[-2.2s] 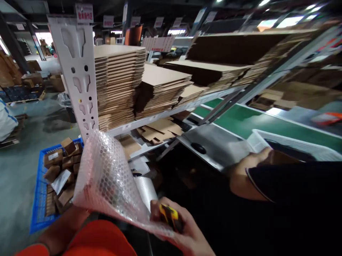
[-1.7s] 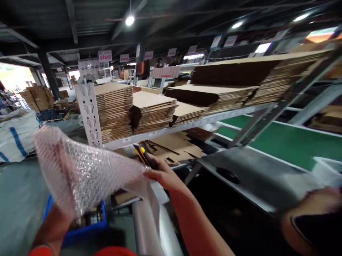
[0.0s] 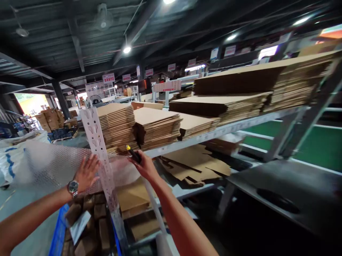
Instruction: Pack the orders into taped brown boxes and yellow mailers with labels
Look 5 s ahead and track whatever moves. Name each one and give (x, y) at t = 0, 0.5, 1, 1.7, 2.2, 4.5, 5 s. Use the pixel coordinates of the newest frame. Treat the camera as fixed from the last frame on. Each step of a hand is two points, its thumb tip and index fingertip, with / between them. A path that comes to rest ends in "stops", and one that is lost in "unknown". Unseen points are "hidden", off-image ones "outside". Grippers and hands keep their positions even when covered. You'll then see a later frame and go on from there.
bubble wrap sheet: (69, 165) (100, 149) (100, 165) (98, 164) (98, 162) stops
yellow and black utility knife: (134, 154) (118, 145) (121, 172) (112, 148) (126, 169) (105, 163) (116, 204)
left hand: (99, 176)/(100, 161) (101, 167)/(106, 162) (97, 166)/(103, 159) (98, 166)/(98, 165) (100, 159)/(110, 152) (98, 152)/(113, 147) (99, 155)/(113, 146)
right hand: (128, 158)/(131, 156) (114, 149)/(118, 145) (115, 176)/(118, 169) (107, 152)/(108, 150) (117, 167)/(120, 163) (103, 168)/(104, 158) (116, 211)/(113, 207)

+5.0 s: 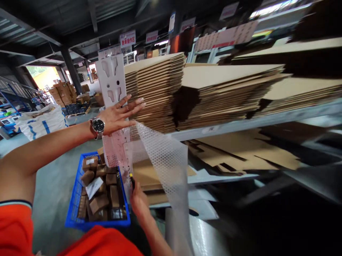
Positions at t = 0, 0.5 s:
yellow and black utility knife: (132, 181) (162, 166)
left hand: (116, 132)/(136, 122) (124, 127)/(137, 129)
right hand: (132, 188)/(129, 183) (143, 163)/(162, 154)

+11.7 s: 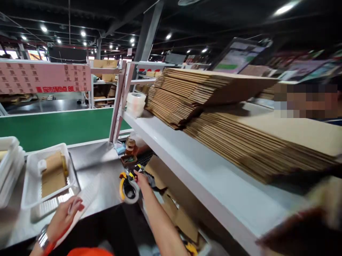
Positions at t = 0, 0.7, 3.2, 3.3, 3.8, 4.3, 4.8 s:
bubble wrap sheet: (80, 205) (99, 187) (94, 184) stops
bottle of yellow liquid: (65, 166) (65, 166) (81, 160) (87, 164) (94, 164) (93, 165) (99, 173)
small white protective cap: (42, 166) (42, 166) hidden hidden (64, 147) (78, 146) (85, 145)
left hand: (82, 202)/(83, 205) (96, 161)/(95, 167) (47, 168)/(49, 165) (45, 162)/(45, 159) (65, 147)/(64, 141) (77, 145)/(78, 142) (81, 143)/(82, 146)
right hand: (133, 165)/(135, 171) (120, 161)/(118, 165) (80, 160)/(79, 160) (84, 166)/(84, 165) (88, 171)/(95, 158) (92, 172)/(94, 157) (104, 171)/(94, 173)

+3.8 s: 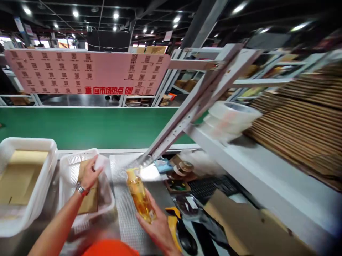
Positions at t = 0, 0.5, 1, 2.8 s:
bottle of yellow liquid: (139, 196) (142, 202) (161, 229) (137, 213)
small white protective cap: (100, 162) (122, 171) (137, 176) (133, 187)
left hand: (105, 167)/(102, 156) (129, 179)/(124, 166) (142, 184)/(136, 181) (139, 213)/(142, 212)
right hand: (137, 212)/(143, 190) (147, 222)/(147, 194) (181, 242)/(159, 236) (157, 255)/outside

